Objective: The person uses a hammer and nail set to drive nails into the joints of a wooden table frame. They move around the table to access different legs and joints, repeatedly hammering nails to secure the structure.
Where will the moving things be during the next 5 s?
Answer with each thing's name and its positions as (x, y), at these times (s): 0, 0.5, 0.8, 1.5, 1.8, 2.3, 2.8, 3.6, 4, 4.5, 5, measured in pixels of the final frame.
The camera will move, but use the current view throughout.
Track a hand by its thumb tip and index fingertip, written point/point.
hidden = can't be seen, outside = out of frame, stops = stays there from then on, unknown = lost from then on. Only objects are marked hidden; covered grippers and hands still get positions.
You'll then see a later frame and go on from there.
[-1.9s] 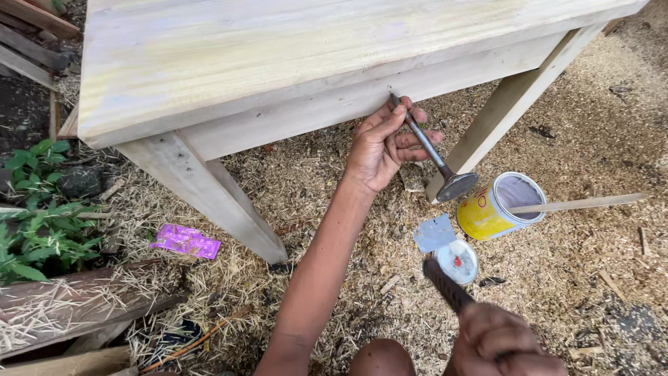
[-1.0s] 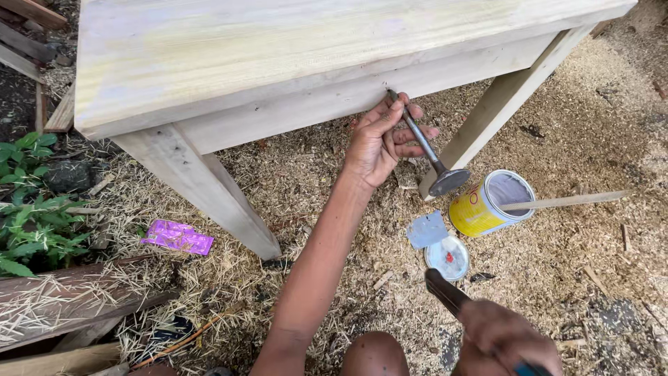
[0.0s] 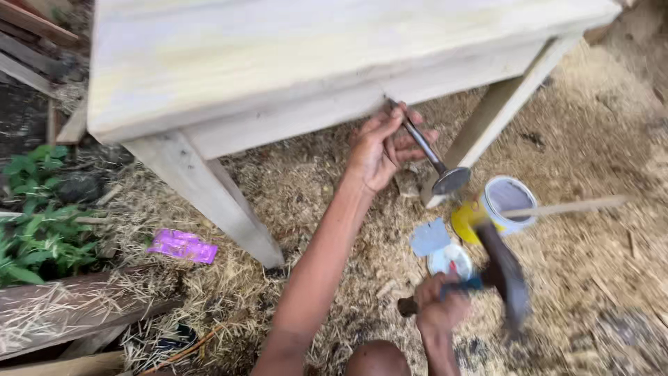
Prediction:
claw hammer with blue and black handle: (474, 283) (467, 301) (472, 299) (501, 350) (439, 329) (464, 203) (281, 128) (80, 147) (79, 144) (75, 106) outside
valve-shaped metal nail set: (423, 143) (413, 151) (414, 149) (410, 174) (353, 241) outside outside outside outside outside outside
left hand: (398, 109)/(407, 109) (392, 118)/(405, 113) (394, 116)/(407, 110) (393, 136)/(401, 135) (341, 206)/(350, 207) (265, 325)/(271, 342) outside/(16, 298) outside outside/(236, 14) outside outside
right hand: (452, 282)/(434, 289) (460, 317)/(433, 301) (460, 310)/(435, 298) (491, 360)/(454, 331) (426, 337)/(409, 315) (383, 171)/(394, 203) (270, 138)/(309, 160) (58, 125)/(46, 153) (63, 124)/(63, 126) (93, 92)/(104, 101) (42, 68)/(73, 85)

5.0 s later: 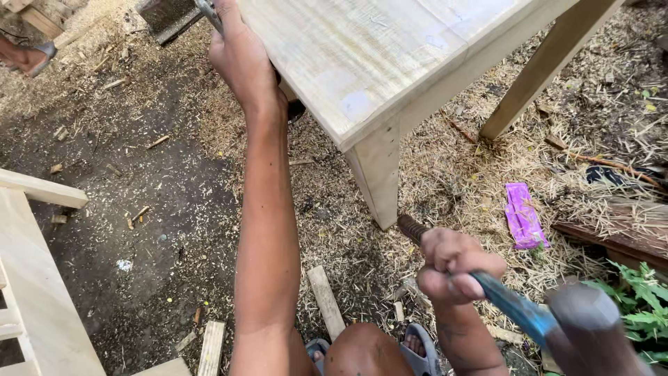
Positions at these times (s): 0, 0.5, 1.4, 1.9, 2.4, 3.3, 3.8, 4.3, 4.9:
claw hammer with blue and black handle: (524, 313) (481, 284) (510, 311) (428, 251) (457, 291) (475, 280) (499, 304) (515, 322) (535, 328)
valve-shaped metal nail set: (210, 14) (202, 6) (204, 14) (367, 279) (426, 195) (422, 190) (440, 182) (440, 188) (432, 189)
left hand: outside/(253, 26) outside/(249, 30) (213, 0)/(249, 35) (358, 212)/(363, 205) (404, 150)/(416, 159) (388, 146)/(404, 147) (402, 131)/(422, 129) (400, 135)/(421, 134) (401, 136)/(420, 140)
right hand: (465, 275)/(449, 260) (421, 235)/(411, 237) (445, 260)/(432, 242) (415, 266)/(409, 278) (442, 297)/(432, 287) (451, 287)/(452, 296) (478, 294)/(461, 296) (488, 319)/(470, 310) (510, 316)/(490, 310)

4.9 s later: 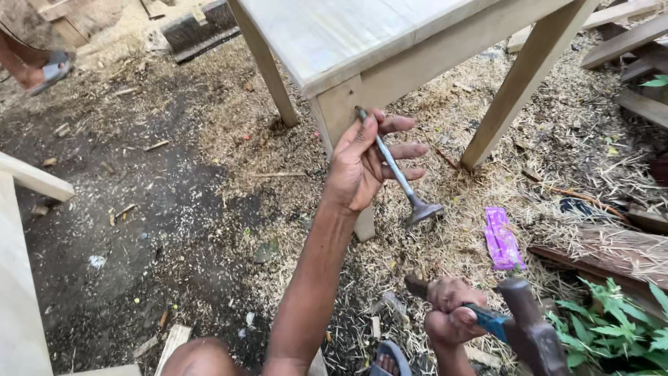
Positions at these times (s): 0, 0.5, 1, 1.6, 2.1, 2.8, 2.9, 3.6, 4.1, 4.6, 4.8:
claw hammer with blue and black handle: (493, 323) (467, 296) (464, 295) (512, 340) (434, 252) (426, 277) (398, 291) (366, 247) (327, 266) (329, 264) (251, 280)
valve-shaped metal nail set: (394, 167) (399, 153) (406, 149) (387, 167) (329, 163) (313, 166) (311, 180) (368, 195) (371, 186) (381, 188) (377, 189)
left hand: (368, 118)/(384, 120) (364, 101)/(383, 96) (370, 96)/(386, 92) (363, 112)/(381, 112) (333, 169)/(349, 169) (319, 141)/(327, 150) (318, 155)/(326, 164) (376, 215)/(398, 192) (379, 206)/(402, 183) (386, 207)/(412, 189) (382, 206)/(408, 188)
right hand: (468, 309)/(452, 307) (447, 291)/(433, 294) (443, 297)/(429, 294) (486, 323)/(462, 314) (424, 260)/(413, 262) (403, 270)/(402, 255) (364, 278)/(381, 268) (361, 245)/(367, 266) (328, 264)/(332, 278) (334, 270)/(340, 287) (264, 267)/(273, 284)

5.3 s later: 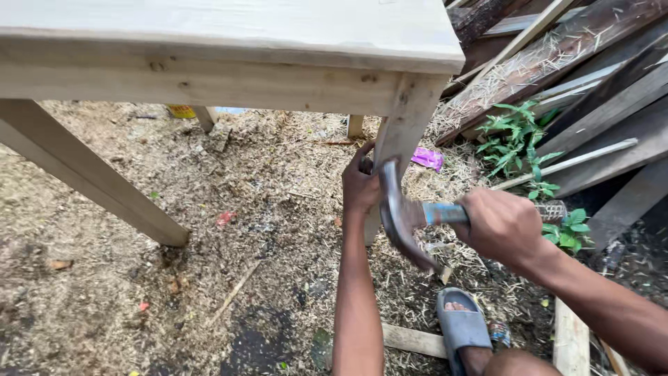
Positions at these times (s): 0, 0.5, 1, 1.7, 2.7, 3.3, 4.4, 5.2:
claw hammer with blue and black handle: (438, 214) (440, 202) (448, 219) (448, 199) (438, 360) (402, 342) outside (426, 374)
valve-shaped metal nail set: (365, 165) (367, 166) (370, 177) (364, 176) (357, 297) (444, 179) (470, 175) (451, 199)
left hand: (396, 162)/(377, 145) (398, 161)/(378, 147) (400, 176)/(376, 155) (400, 179)/(375, 156) (389, 295)/(395, 298) (426, 140)/(441, 141) (441, 126)/(459, 125) (435, 150)/(452, 150)
right hand: (447, 211)/(468, 211) (437, 199)/(459, 205) (451, 212)/(468, 217) (433, 196)/(441, 187) (425, 359)/outside (393, 354)/(386, 356) (464, 340)/(453, 346) (407, 370)/(405, 355)

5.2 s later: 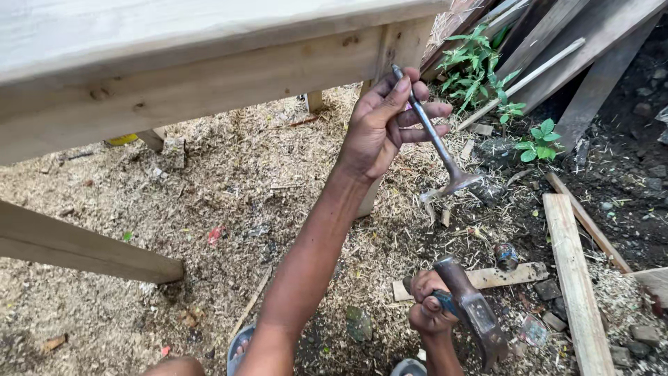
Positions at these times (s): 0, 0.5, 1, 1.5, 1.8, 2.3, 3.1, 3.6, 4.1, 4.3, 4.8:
claw hammer with blue and black handle: (449, 303) (460, 293) (500, 327) (464, 304) (443, 301) (453, 293) (488, 328) (465, 298) (503, 336) (482, 242) (411, 246)
valve-shaped metal nail set: (430, 131) (427, 119) (429, 119) (422, 132) (421, 137) (420, 137) (421, 137) (419, 138) (430, 130) (438, 120) (274, 137)
left hand: (401, 84)/(419, 78) (398, 72)/(416, 67) (398, 72)/(415, 67) (399, 90)/(412, 89) (396, 95)/(410, 92) (398, 94)/(413, 91) (393, 94)/(408, 91) (396, 95)/(411, 93) (401, 89)/(414, 85) (400, 75)/(418, 89) (225, 92)/(244, 87)
right hand: (431, 306)/(423, 293) (445, 298)/(432, 286) (465, 269)/(459, 284) (443, 303)/(434, 288) (427, 302)/(418, 288) (434, 291)/(425, 279) (442, 268)/(438, 279) (449, 294)/(442, 280) (476, 300)/(475, 299) (451, 246)/(453, 255) (401, 248)/(396, 239)

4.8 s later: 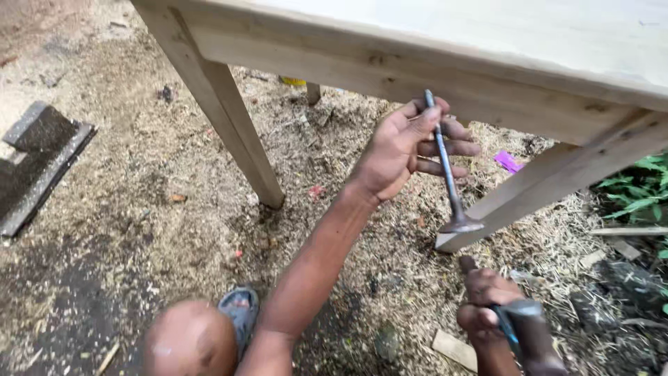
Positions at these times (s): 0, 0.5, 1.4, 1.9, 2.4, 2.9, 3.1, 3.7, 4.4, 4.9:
claw hammer with blue and black handle: (506, 324) (417, 186) (412, 203) (409, 259) (418, 208) (381, 259) (391, 275) (406, 313) (436, 334) (431, 301)
valve-shaped metal nail set: (445, 163) (323, 169) (333, 135) (334, 138) (333, 147) (361, 181) (402, 144) (442, 160) (444, 151) (437, 151)
left hand: (432, 110)/(447, 112) (334, 110)/(336, 116) (345, 89)/(339, 110) (341, 85)/(338, 112) (342, 89)/(342, 106) (363, 186)/(369, 191) (410, 144)/(416, 148) (423, 87)/(444, 102) (431, 86)/(451, 94) (426, 85)/(445, 89)
right hand: (496, 319)/(493, 308) (396, 176)/(397, 183) (394, 175)/(398, 176) (393, 231)/(392, 233) (401, 205)/(398, 214) (369, 265)/(363, 274) (379, 278)/(372, 285) (388, 306)/(383, 295) (411, 318)/(409, 302) (411, 287)/(409, 287)

